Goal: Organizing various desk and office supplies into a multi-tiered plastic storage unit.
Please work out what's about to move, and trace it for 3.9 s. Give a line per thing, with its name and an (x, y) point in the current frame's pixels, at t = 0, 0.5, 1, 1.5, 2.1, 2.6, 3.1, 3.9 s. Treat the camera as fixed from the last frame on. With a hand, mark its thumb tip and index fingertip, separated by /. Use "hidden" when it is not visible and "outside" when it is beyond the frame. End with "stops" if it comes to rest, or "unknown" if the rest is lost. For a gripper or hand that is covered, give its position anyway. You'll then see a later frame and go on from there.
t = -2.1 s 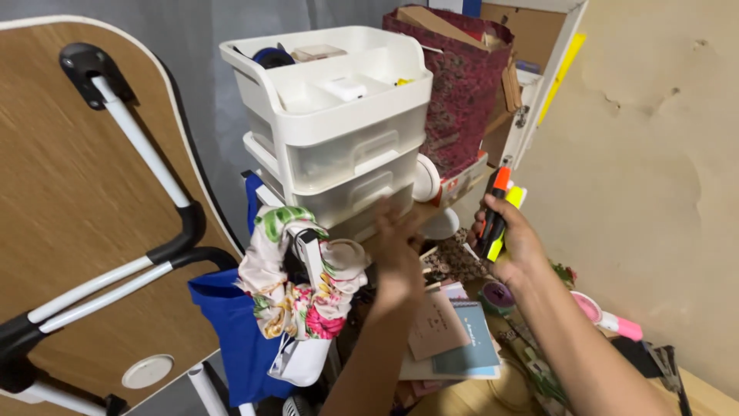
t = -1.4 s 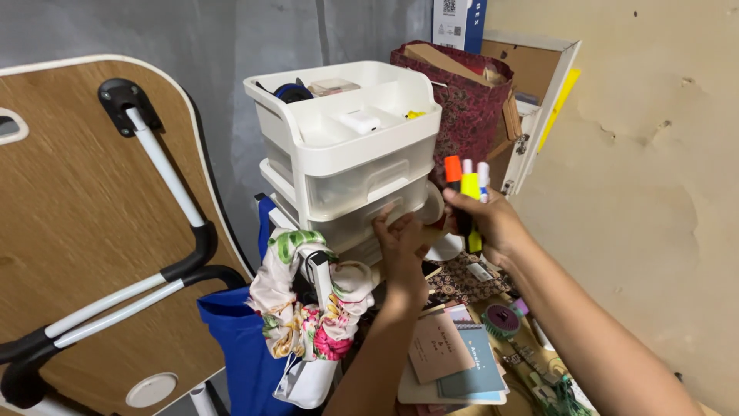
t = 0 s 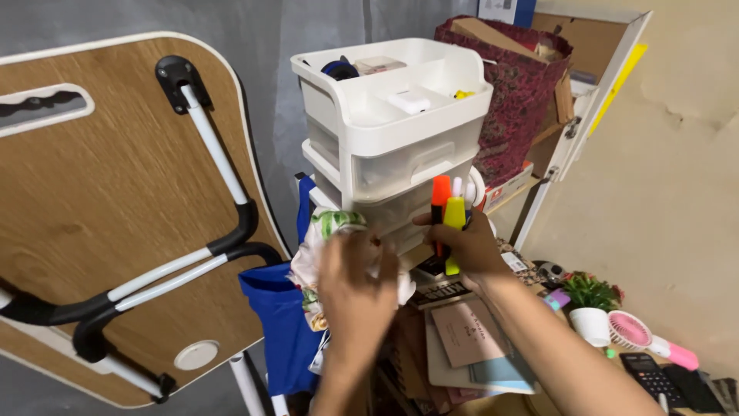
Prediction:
bunch of highlighters and markers: (450, 217) (376, 324) (454, 217) (459, 212) (454, 206) (461, 219) (541, 247) (458, 195)
translucent plastic drawer with paper notes: (400, 208) (400, 208) (400, 208) (400, 208) (406, 217) (416, 223) (460, 252) (460, 252)
left hand: (392, 252)/(376, 230) (374, 238)/(356, 229) (367, 243)/(329, 199) (371, 262)/(337, 198) (375, 261)/(335, 197) (375, 258)/(330, 188) (385, 265)/(318, 185) (480, 267)/(467, 259)
right hand: (429, 232)/(422, 220) (374, 337)/(375, 306) (440, 219)/(425, 201) (446, 207)/(437, 204) (430, 201)/(439, 203) (440, 213)/(446, 214) (508, 248)/(513, 243) (461, 220)/(477, 196)

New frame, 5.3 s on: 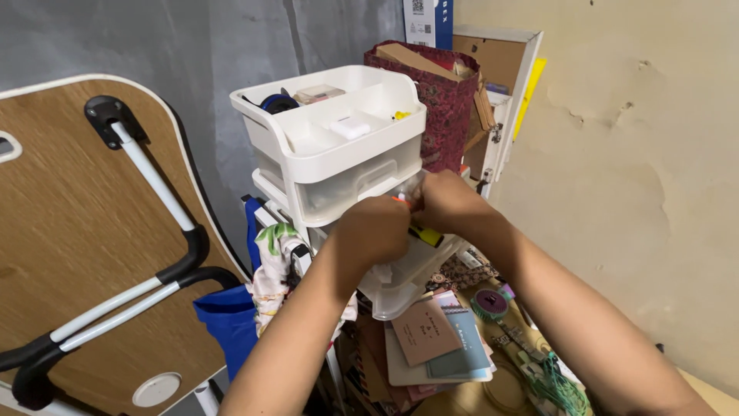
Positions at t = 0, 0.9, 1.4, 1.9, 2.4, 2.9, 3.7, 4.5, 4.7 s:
bunch of highlighters and markers: (420, 229) (416, 212) stops
black calculator: (590, 348) (590, 348) (590, 348) (590, 348) (590, 348) (582, 349) (543, 367) (525, 364) (546, 367)
beige bear-shaped calculator with white keypad: (565, 363) (565, 363) (565, 363) (565, 363) (565, 363) (565, 363) hidden (588, 378) (619, 375)
left hand: (392, 233)/(395, 230) (539, 391)/(535, 371) (578, 413)/(584, 397) outside (565, 415)/(564, 414) (553, 403)/(545, 395) (550, 374)/(547, 374) (514, 346)/(525, 346) (543, 353)/(542, 333)
right hand: (416, 220)/(410, 212) outside/(615, 413) outside outside outside (574, 368)/(602, 362) (557, 399)/(558, 384) (596, 375)/(599, 368) (636, 357)/(631, 351)

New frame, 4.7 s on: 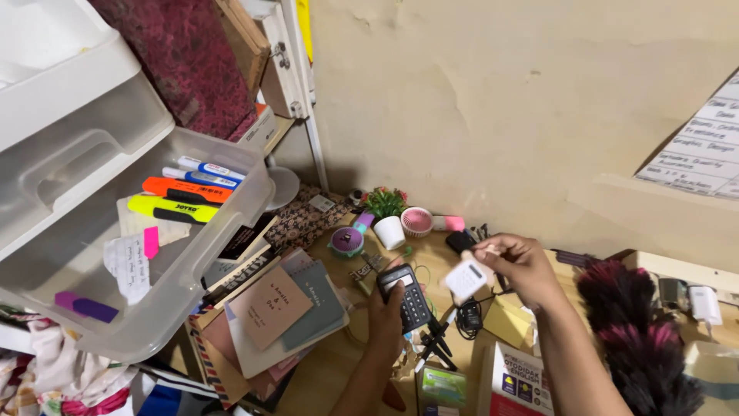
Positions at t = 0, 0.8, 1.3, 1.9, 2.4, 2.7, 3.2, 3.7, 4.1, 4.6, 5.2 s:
black calculator: (405, 297) (321, 238) (113, 270) (153, 281) (125, 307) stops
beige bear-shaped calculator with white keypad: (466, 278) (352, 212) (108, 234) (124, 253) (132, 274) stops
bunch of black pens: (435, 342) (435, 342) (435, 342) (435, 342) (435, 342) (435, 342) (435, 342) (435, 342) (435, 342) (435, 342) (383, 318)
left hand: (403, 282)/(401, 261) (317, 305)/(252, 255) (174, 315)/(67, 300) (177, 307)/(77, 294) (228, 326)/(173, 332) (379, 305)/(375, 284) (469, 279)/(468, 258) (482, 263)/(497, 256) (474, 294)/(482, 276) (470, 265)/(468, 261) (399, 318)/(398, 332)
right hand: (479, 255)/(474, 251) (354, 230)/(336, 216) (112, 234)/(77, 185) (126, 249)/(113, 218) (155, 245)/(155, 228) (404, 214)/(398, 195) (484, 302)/(494, 290) (505, 303)/(515, 292) (518, 306)/(529, 290) (518, 302)/(529, 292) (441, 331)/(453, 330)

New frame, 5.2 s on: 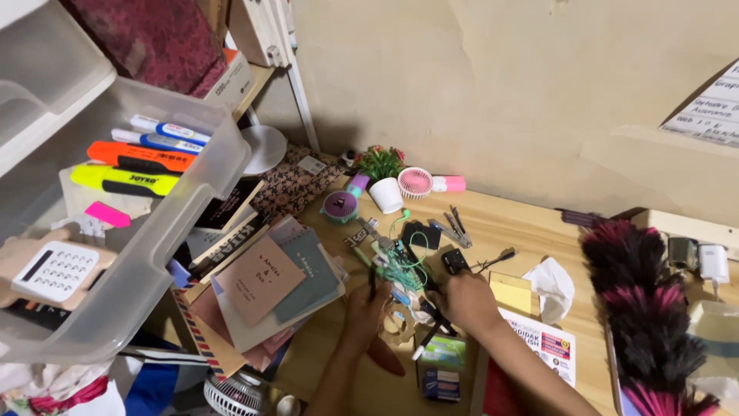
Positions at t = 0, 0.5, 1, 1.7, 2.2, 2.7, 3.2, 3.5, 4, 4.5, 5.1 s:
translucent plastic drawer with paper notes: (115, 217) (115, 217) (115, 217) (115, 217) (115, 217) (115, 217) (115, 217) (115, 217) (131, 200) (66, 192) (66, 192)
bunch of black pens: (373, 283) (420, 284) (385, 281) (405, 273) (371, 274) (378, 269) (427, 274) (444, 269) (404, 200) (230, 212) (258, 237)
left hand: (388, 284)/(388, 297) (423, 298)/(410, 282) (400, 277)/(397, 278) (416, 279)/(405, 276) (391, 271)/(389, 285) (398, 272)/(404, 274) (445, 294)/(439, 288) (437, 302)/(443, 274) (260, 230)/(214, 191) (65, 248)/(38, 216) outside
right hand: (431, 295)/(444, 293) (468, 260)/(472, 250) (445, 280)/(445, 274) (495, 280)/(497, 275) (492, 258)/(490, 240) (472, 315)/(482, 299) (435, 279)/(434, 256) (408, 287)/(405, 268) (385, 176)/(386, 190) (184, 192)/(165, 199) (223, 201)/(232, 213)

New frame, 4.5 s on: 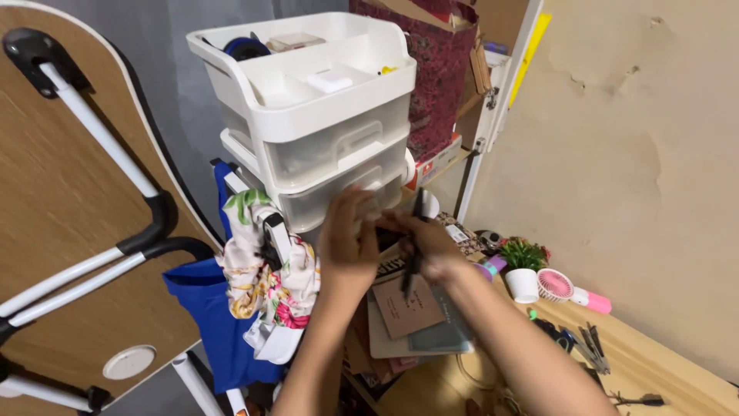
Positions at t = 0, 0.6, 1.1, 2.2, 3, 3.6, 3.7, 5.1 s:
bunch of black pens: (413, 240) (424, 265) (466, 171) (392, 199) (412, 212) stops
left hand: (369, 215)/(372, 193) (315, 234)/(328, 217) (391, 300)/(375, 280) (389, 236)/(386, 227) (539, 373)/(546, 356) (510, 392)/(509, 381) (506, 391)/(504, 382) (514, 413)/(524, 399)
right hand: (402, 213)/(387, 213) (427, 229)/(427, 240) (446, 172)/(449, 167) (419, 206)/(418, 203) (562, 386)/(557, 378) outside/(553, 412) outside/(555, 414) (588, 415)/(576, 395)

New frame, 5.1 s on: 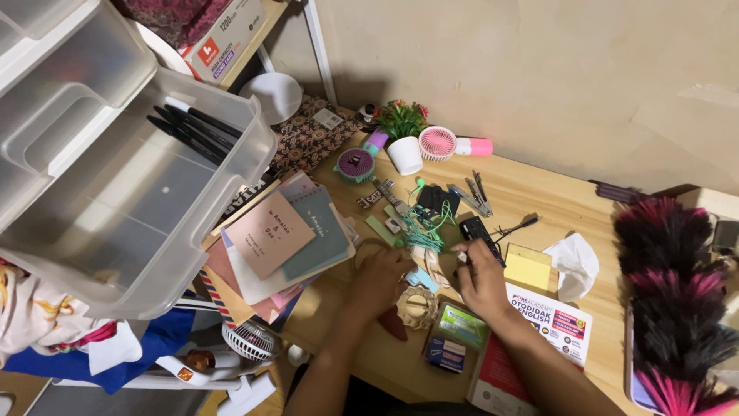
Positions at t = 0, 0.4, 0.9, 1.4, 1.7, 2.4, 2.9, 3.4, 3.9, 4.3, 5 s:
black USB hub with cable: (479, 237) (479, 237) (479, 237) (479, 237) (479, 237) (479, 237) (479, 237) (479, 237) (479, 237) (481, 228) (437, 249)
small blue and white erasers: hidden hidden hidden (398, 220) (451, 239) (295, 237) (120, 234) (112, 267) stops
left hand: (406, 287)/(412, 271) (419, 258)/(410, 247) (399, 237)/(390, 214) (398, 232)/(392, 220) (451, 254)/(449, 226) (185, 274)/(145, 260) (150, 277)/(78, 263) (272, 295)/(240, 285) (409, 258)/(404, 245) (447, 264)/(440, 251) (444, 255)/(450, 247)
right hand: (467, 264)/(455, 249) (456, 259)/(454, 254) (496, 234)/(483, 241) (501, 232)/(497, 234) (477, 240)/(471, 242) (233, 103)/(229, 97) (98, 233)/(134, 208) (86, 236)/(87, 210) (476, 228)/(486, 215) (470, 239)/(487, 223) (469, 240)/(463, 234)

